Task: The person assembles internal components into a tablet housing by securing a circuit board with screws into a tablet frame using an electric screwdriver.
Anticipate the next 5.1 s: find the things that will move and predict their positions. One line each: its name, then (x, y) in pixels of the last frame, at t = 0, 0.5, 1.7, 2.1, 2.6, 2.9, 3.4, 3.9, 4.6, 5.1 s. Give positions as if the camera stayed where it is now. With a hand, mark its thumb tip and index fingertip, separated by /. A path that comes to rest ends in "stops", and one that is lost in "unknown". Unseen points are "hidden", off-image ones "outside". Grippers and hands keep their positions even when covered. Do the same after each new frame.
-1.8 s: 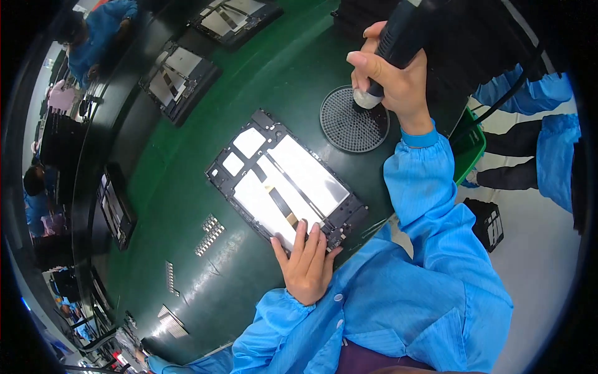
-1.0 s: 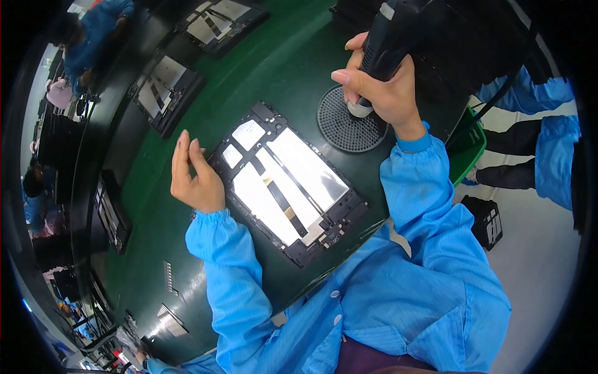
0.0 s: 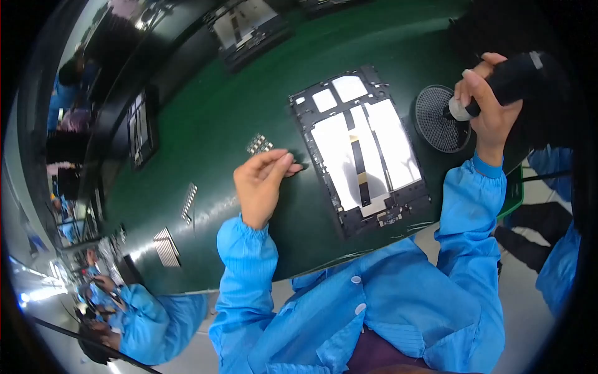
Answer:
black electric screwdriver: (500, 84) (484, 72) (329, 62) (357, 80) (515, 79) (520, 86) (511, 86) (504, 84) (387, 73) (308, 52)
left hand: (288, 155)/(286, 150) (320, 138)/(319, 135) (325, 134)/(322, 137) (284, 144)/(267, 135) (263, 147)/(255, 139) (251, 145)/(245, 140) (287, 154)/(282, 145) (267, 144)/(262, 138) (292, 146)/(289, 140) (244, 133)/(243, 128)
right hand: (465, 74)/(476, 50) (432, 75)/(443, 33) (274, 117)/(280, 82) (284, 132)/(285, 101) (452, 66)/(472, 23) (486, 73)/(495, 53) (475, 77)/(486, 60) (464, 78)/(478, 64) (313, 96)/(324, 22) (258, 103)/(261, 67)

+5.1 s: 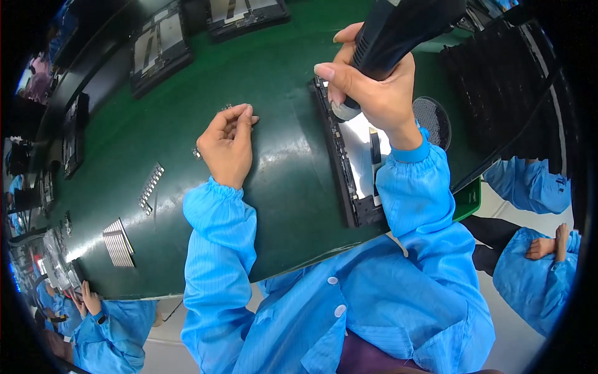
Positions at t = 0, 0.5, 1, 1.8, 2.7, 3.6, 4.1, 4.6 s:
black electric screwdriver: (388, 45) (385, 48) (414, 58) (346, 91) (449, 55) (448, 60) (457, 61) (465, 63)
round perforated screw tray: (431, 123) (431, 123) (431, 123) (431, 123) (398, 84) (400, 73) (406, 72) (448, 100)
left hand: (248, 110)/(245, 106) (240, 116)/(244, 106) (344, 207)/(346, 187) (296, 40)/(292, 15) (382, 119)/(391, 55) (383, 110)/(390, 51) (391, 72)/(374, 41) (346, 76)/(332, 76)
right hand: (319, 71)/(331, 40) (314, 84)/(328, 57) (358, 58)/(385, 29) (347, 128)/(352, 96) (420, 55)/(429, 50) (423, 67)/(430, 55) (437, 61)/(447, 49) (445, 58)/(453, 54)

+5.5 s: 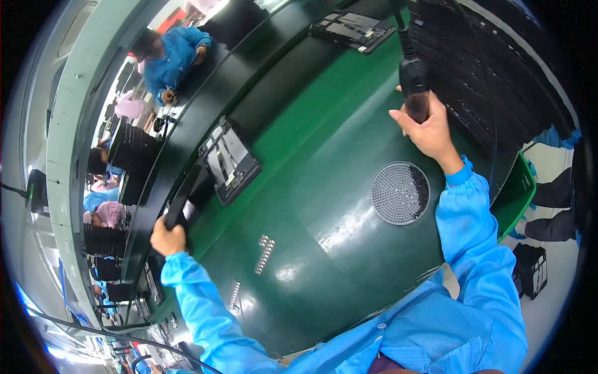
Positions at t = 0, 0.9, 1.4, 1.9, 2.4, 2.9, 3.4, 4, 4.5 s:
black electric screwdriver: (415, 89) (372, 117) (408, 111) (404, 112) (405, 107) (423, 114) (382, 169) (290, 197) (290, 194)
black tablet frame with silver panel: (185, 196) (324, 248) (335, 236) (352, 224) (360, 222) stops
left hand: (171, 227)/(163, 217) (318, 269)/(305, 250) (282, 199)/(266, 189) (288, 183)/(272, 173) (278, 209)/(274, 201) (309, 240)/(310, 236) (319, 227)/(317, 225) stops
right hand: (392, 112)/(399, 95) (359, 150)/(374, 119) (371, 132)/(376, 105) (370, 131)/(376, 111) (373, 128)/(380, 111) (390, 128)/(390, 107) (343, 192)/(343, 162) (272, 231)/(265, 206) (274, 229)/(269, 207)

